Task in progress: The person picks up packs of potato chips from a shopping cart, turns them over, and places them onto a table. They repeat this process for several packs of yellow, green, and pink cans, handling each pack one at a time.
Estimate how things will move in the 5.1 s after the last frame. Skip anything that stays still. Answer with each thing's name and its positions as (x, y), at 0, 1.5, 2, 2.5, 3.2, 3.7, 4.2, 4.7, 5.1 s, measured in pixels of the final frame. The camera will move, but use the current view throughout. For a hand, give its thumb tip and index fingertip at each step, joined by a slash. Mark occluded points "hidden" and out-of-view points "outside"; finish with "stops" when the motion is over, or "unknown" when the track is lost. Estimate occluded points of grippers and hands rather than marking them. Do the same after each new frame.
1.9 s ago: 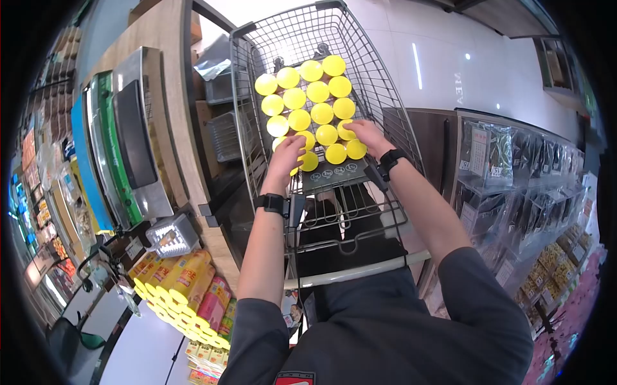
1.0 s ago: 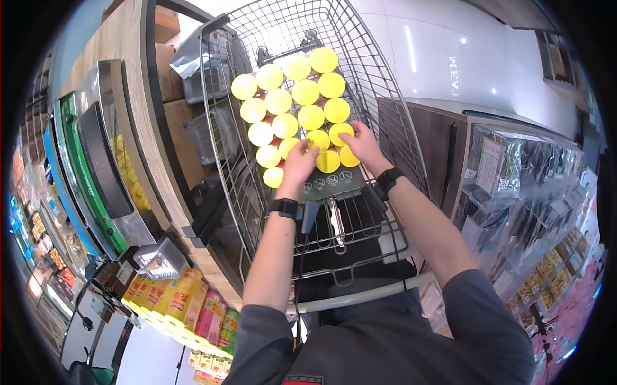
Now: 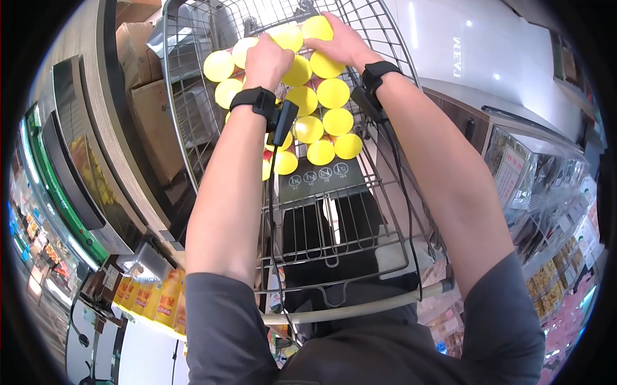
yellow twin pack of chip cans: (302, 35) outside (243, 378) (231, 371) (309, 52) (305, 42) (306, 40) (298, 42) (298, 41)
left hand: (288, 54)/(270, 45) outside/(183, 373) (234, 378)/(222, 365) (219, 379)/(210, 363) (234, 318)/(234, 294) (258, 199)/(246, 189) (289, 198)/(277, 189) (304, 186)/(292, 174) (305, 146)/(292, 135)
right hand: (304, 46)/(324, 16) outside outside outside (356, 41)/(353, 39) (317, 16)/(322, 24) (314, 16)/(322, 31) (307, 38)/(328, 40) (328, 119)/(343, 101)

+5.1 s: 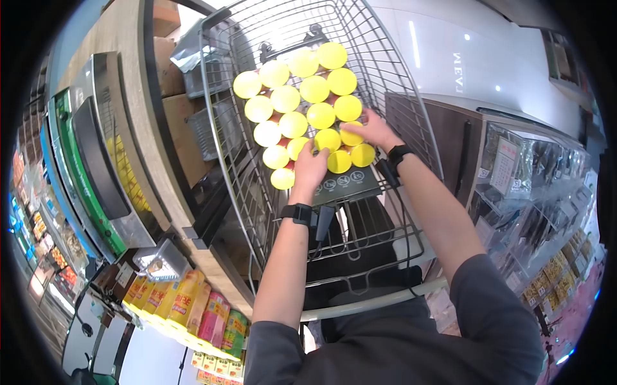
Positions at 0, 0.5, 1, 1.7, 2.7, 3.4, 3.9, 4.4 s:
yellow twin pack of chip cans: (351, 158) (350, 157) (348, 168) (312, 356) outside outside outside outside
left hand: (325, 149)/(312, 142) (338, 167)/(328, 156) (339, 185)/(330, 176) (294, 378)/outside outside/(280, 379) outside/(267, 382) outside outside/(271, 374)
right hand: (344, 126)/(355, 112) (351, 167)/(357, 136) (360, 183)/(361, 159) outside/(356, 363) outside outside stops

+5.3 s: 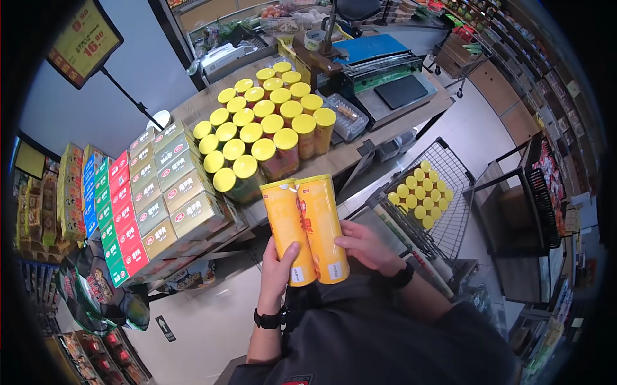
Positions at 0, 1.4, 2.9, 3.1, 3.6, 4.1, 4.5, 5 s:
yellow twin pack of chip cans: (306, 230) (310, 245) (307, 234) (309, 237) (315, 261) (308, 249) (326, 219) (389, 197)
left hand: (295, 243)/(294, 230) (298, 278)/(302, 246) (303, 266)/(295, 237) (304, 275)/(292, 245) (305, 279)/(293, 247) (295, 267)/(281, 232) (280, 235)/(298, 224) (341, 197)/(347, 187)
right hand: (338, 239)/(329, 224) (337, 247)/(339, 213) (338, 257)/(331, 215) (337, 260)/(329, 216) (343, 271)/(325, 232) (340, 249)/(329, 208) (358, 201)/(341, 209) (409, 179)/(391, 173)

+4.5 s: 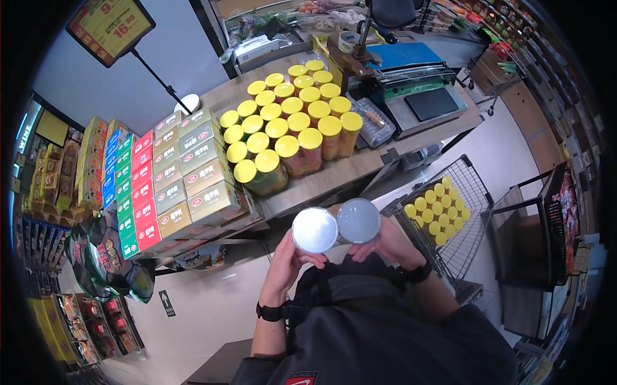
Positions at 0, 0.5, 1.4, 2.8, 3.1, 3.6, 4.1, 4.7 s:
yellow twin pack of chip cans: (336, 226) (394, 217) (374, 107) (302, 40) (306, 40) stops
left hand: (291, 235)/(309, 225) (354, 206)/(363, 196) (364, 148)/(354, 126) (296, 58)/(286, 46) (298, 57)/(288, 44) (301, 62)/(289, 48) (284, 51)/(267, 36) (446, 119)/(447, 106)
right hand: (371, 212)/(354, 217) (425, 197)/(408, 188) (397, 127)/(401, 96) (307, 51)/(316, 35) (311, 50)/(319, 38) (309, 51)/(322, 41) (321, 73)/(329, 66) (450, 176)/(447, 173)

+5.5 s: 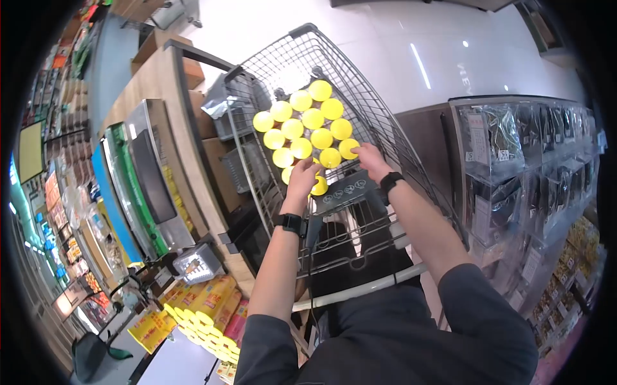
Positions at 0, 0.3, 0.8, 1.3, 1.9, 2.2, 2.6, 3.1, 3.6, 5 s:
green twin pack of chip cans: (339, 154) (339, 152) (347, 163) (346, 195) (260, 372) outside outside outside outside outside
left hand: (319, 164)/(312, 159) (335, 163)/(322, 156) (334, 175)/(328, 167) (325, 253)/(306, 222) (270, 381)/(244, 384) outside outside outside outside outside
right hand: (350, 150)/(354, 145) (346, 150)/(355, 137) (349, 152)/(359, 149) (373, 178)/(367, 166) (266, 359)/(256, 349) outside outside outside outside outside

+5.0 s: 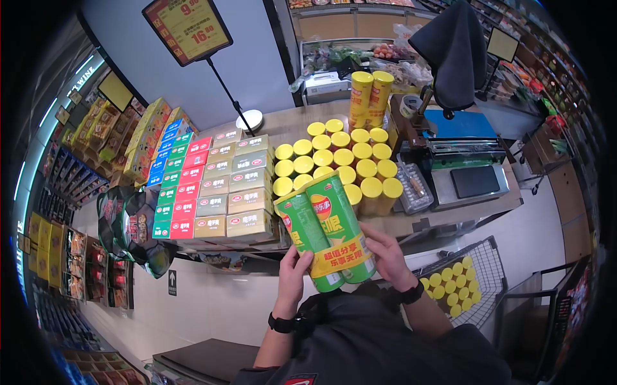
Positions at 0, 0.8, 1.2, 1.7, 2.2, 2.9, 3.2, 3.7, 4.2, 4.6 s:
green twin pack of chip cans: (326, 231) (330, 235) (336, 235) (333, 236) (338, 245) (359, 250) (362, 254) (330, 221) (305, 173) (295, 145)
left hand: (308, 253)/(310, 241) (312, 246)/(304, 229) (332, 263)/(314, 234) (327, 268)/(307, 238) (292, 243)/(302, 230) (306, 245)/(329, 242) (308, 253)/(328, 237) (324, 259)/(303, 226) (290, 208)/(273, 173) (272, 174)/(258, 141)
right hand: (370, 239)/(358, 224) (365, 245)/(360, 223) (362, 254)/(363, 225) (367, 251)/(360, 223) (368, 238)/(362, 218) (395, 229)/(381, 228) (397, 233)/(386, 227) (367, 230)/(364, 203) (314, 195)/(331, 165) (296, 165)/(318, 132)

